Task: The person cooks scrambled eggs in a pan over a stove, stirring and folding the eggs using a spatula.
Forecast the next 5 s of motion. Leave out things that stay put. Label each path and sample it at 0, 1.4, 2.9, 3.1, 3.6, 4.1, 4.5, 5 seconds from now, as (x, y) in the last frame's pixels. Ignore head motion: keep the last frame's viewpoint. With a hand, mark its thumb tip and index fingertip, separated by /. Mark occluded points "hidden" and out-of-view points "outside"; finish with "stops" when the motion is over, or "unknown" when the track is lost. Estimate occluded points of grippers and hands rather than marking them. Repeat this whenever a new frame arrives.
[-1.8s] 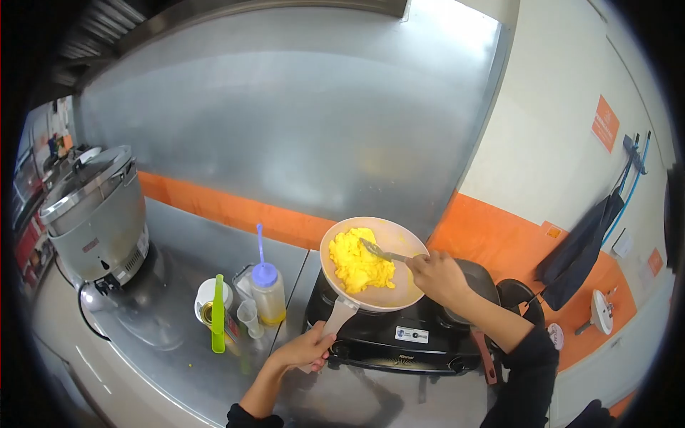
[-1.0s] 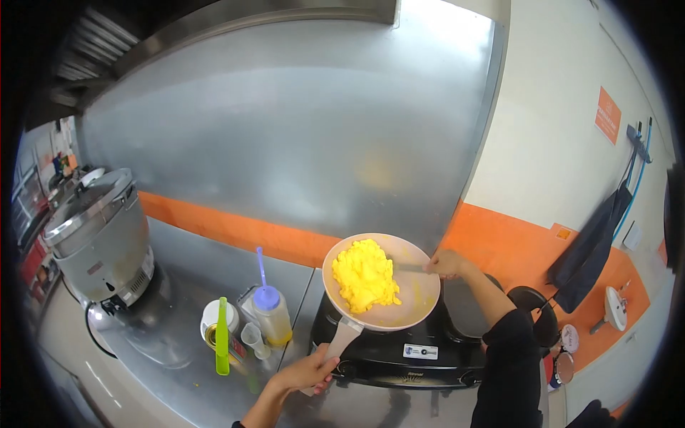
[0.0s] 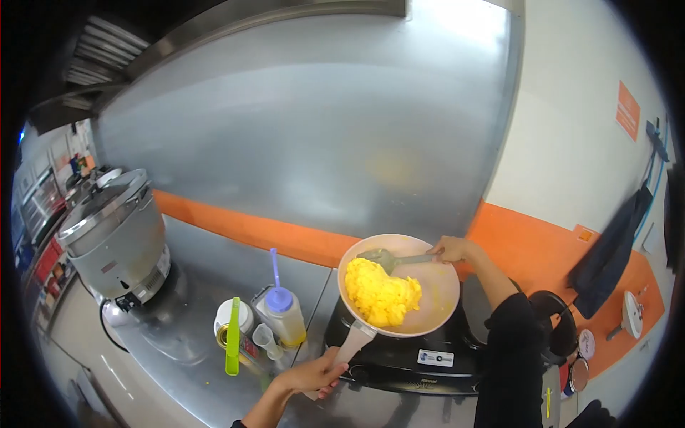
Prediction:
gray slotted spatula: (409, 260) (434, 303) (438, 297) (469, 297) (422, 312) (461, 272) (401, 251) (425, 286)
yellow scrambled eggs: (380, 293) (381, 287) (383, 309) (385, 313) (378, 296) (383, 288) (382, 287) (394, 291)
left hand: (347, 368)/(343, 365) (346, 368)/(352, 365) (352, 380)/(355, 370) stops
right hand: (434, 256)/(427, 248) (465, 309)/(458, 304) (480, 303)/(470, 290) (521, 301)/(508, 286) (448, 323)/(443, 315) (497, 290)/(488, 277) (428, 246)/(418, 244) (455, 267)/(438, 268)

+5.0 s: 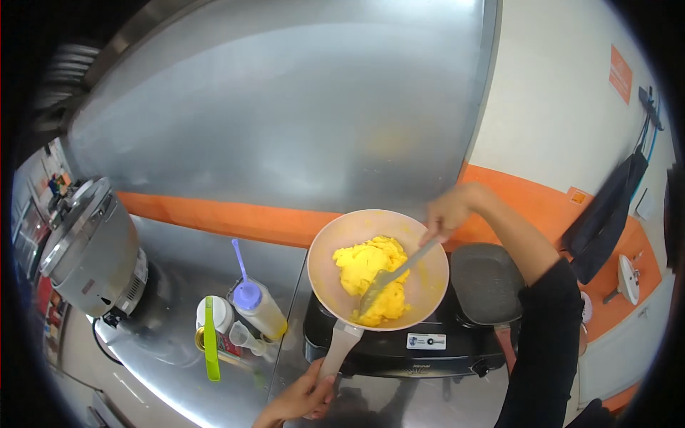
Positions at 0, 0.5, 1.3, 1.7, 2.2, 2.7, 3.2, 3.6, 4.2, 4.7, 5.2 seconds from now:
gray slotted spatula: (406, 266) (467, 290) (452, 266) (409, 251) (429, 283) (393, 313) (439, 290) (422, 235) (412, 269) (442, 311) (388, 275)
yellow scrambled eggs: (371, 275) (376, 286) (363, 281) (363, 269) (353, 297) (352, 288) (356, 275) (366, 262) (370, 292) (370, 298) (359, 260)
right hand: (439, 243)/(420, 245) (513, 268)/(492, 264) (480, 284)/(479, 278) (425, 252)/(427, 257) (483, 289)/(472, 277) (426, 323)/(420, 313) (483, 309)/(474, 293) (447, 231)/(444, 226) (460, 260)/(446, 255) (505, 295)/(479, 294) (410, 294)/(406, 278)

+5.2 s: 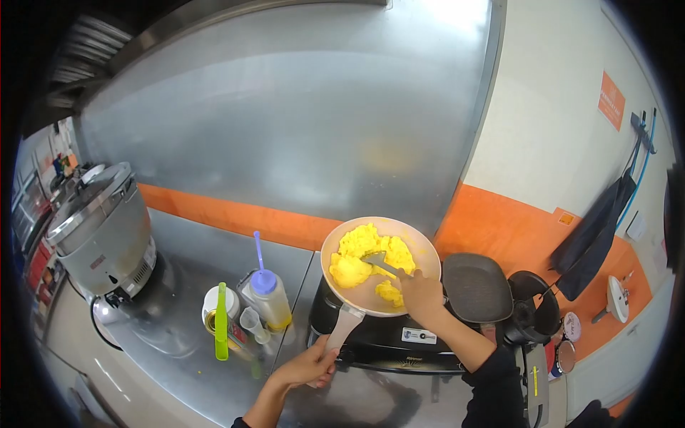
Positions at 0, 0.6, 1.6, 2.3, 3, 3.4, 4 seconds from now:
gray slotted spatula: (390, 269) (430, 246) (442, 290) (417, 276) (406, 252) (406, 266) (406, 309)
yellow scrambled eggs: (366, 255) (371, 265) (369, 283) (364, 262) (362, 261) (364, 282) (367, 281)
right hand: (408, 286)/(404, 273) (451, 248)/(451, 245) (489, 281)/(474, 276) (455, 298)/(453, 285) (416, 258)/(417, 254) (436, 280)/(432, 269) (440, 319)/(440, 315)

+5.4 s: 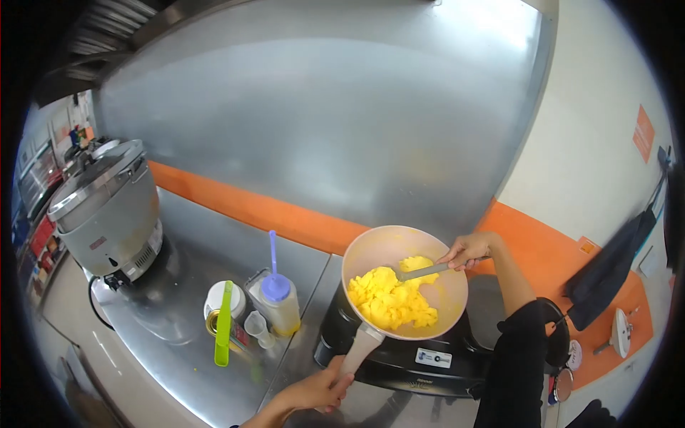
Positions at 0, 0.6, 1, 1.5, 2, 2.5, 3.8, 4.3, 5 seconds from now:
gray slotted spatula: (425, 272) (485, 315) (429, 299) (472, 263) (420, 263) (454, 296) (476, 281) (421, 267) (479, 300)
yellow scrambled eggs: (393, 297) (412, 307) (397, 278) (396, 280) (387, 288) (403, 310) (398, 287) (390, 296) (404, 314)
right hand: (450, 269)/(436, 267) (536, 305)/(519, 297) (437, 312)/(435, 303) (492, 281)/(489, 278) (441, 265)/(430, 261) (500, 299)/(485, 289) (489, 294)/(486, 288) (440, 269)/(428, 267) (521, 318)/(510, 302)

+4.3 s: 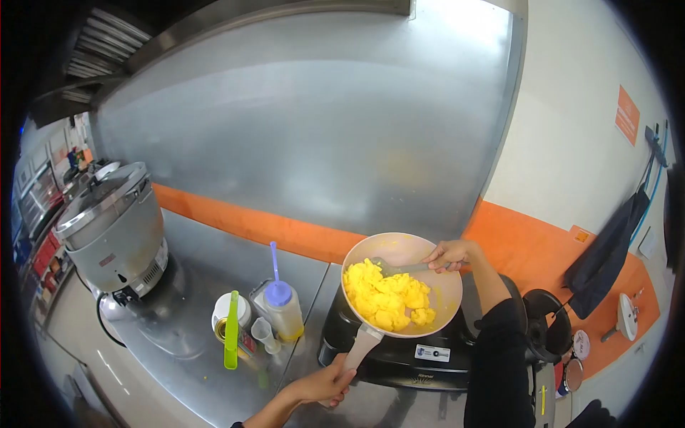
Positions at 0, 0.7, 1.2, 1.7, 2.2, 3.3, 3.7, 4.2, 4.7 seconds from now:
gray slotted spatula: (412, 267) (464, 290) (447, 317) (426, 332) (431, 298) (423, 258) (426, 278) (463, 312) (426, 287)
yellow scrambled eggs: (385, 296) (395, 308) (391, 311) (404, 305) (400, 288) (390, 284) (392, 302) (395, 301) (385, 277)
right hand: (430, 268)/(419, 267) (507, 303)/(495, 289) (471, 342)/(466, 329) (455, 338)/(453, 336) (453, 308)/(452, 300) (435, 259)/(432, 257) (454, 277)/(446, 275) (510, 300)/(499, 297) (441, 300)/(441, 295)

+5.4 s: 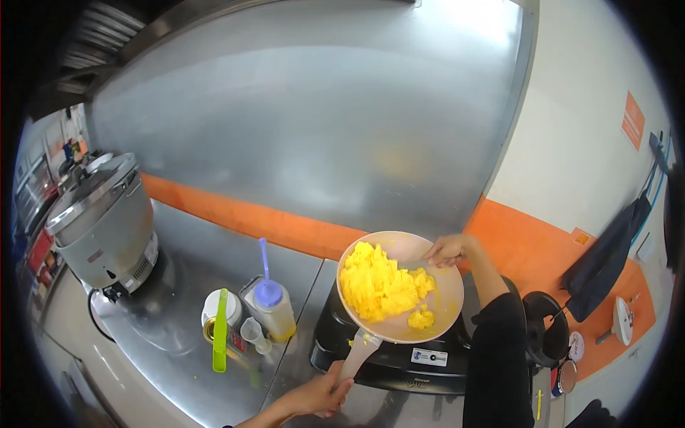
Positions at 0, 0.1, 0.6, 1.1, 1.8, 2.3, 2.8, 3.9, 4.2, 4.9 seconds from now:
beige frying pan: (400, 287) (400, 288) (405, 294) (406, 296) (407, 292) (407, 292) (407, 291) (416, 292) (411, 290) (408, 292)
gray slotted spatula: (415, 263) (416, 267) (452, 291) (473, 327) (452, 275) (446, 313) (456, 313) (455, 294) (430, 275) (450, 306)
yellow scrambled eggs: (381, 285) (381, 291) (396, 312) (398, 317) (396, 286) (396, 293) (398, 294) (403, 293) (387, 291) (394, 308)
left hand: (353, 384)/(349, 370) (354, 385)/(350, 370) (351, 387)/(347, 380) (350, 385)/(351, 382) (345, 380)/(344, 379) (344, 381)/(346, 378) (338, 377)/(347, 374) (352, 371)/(358, 374) (352, 373)/(354, 376) (348, 375)/(357, 374)
right hand: (431, 263)/(426, 261) (428, 266)/(420, 264) (480, 293)/(467, 288) (522, 320)/(504, 313) (475, 293)/(470, 285) (478, 319)/(461, 308) (488, 328)/(476, 312) (471, 287)/(476, 281) (440, 282)/(443, 279) (487, 315)/(483, 303)

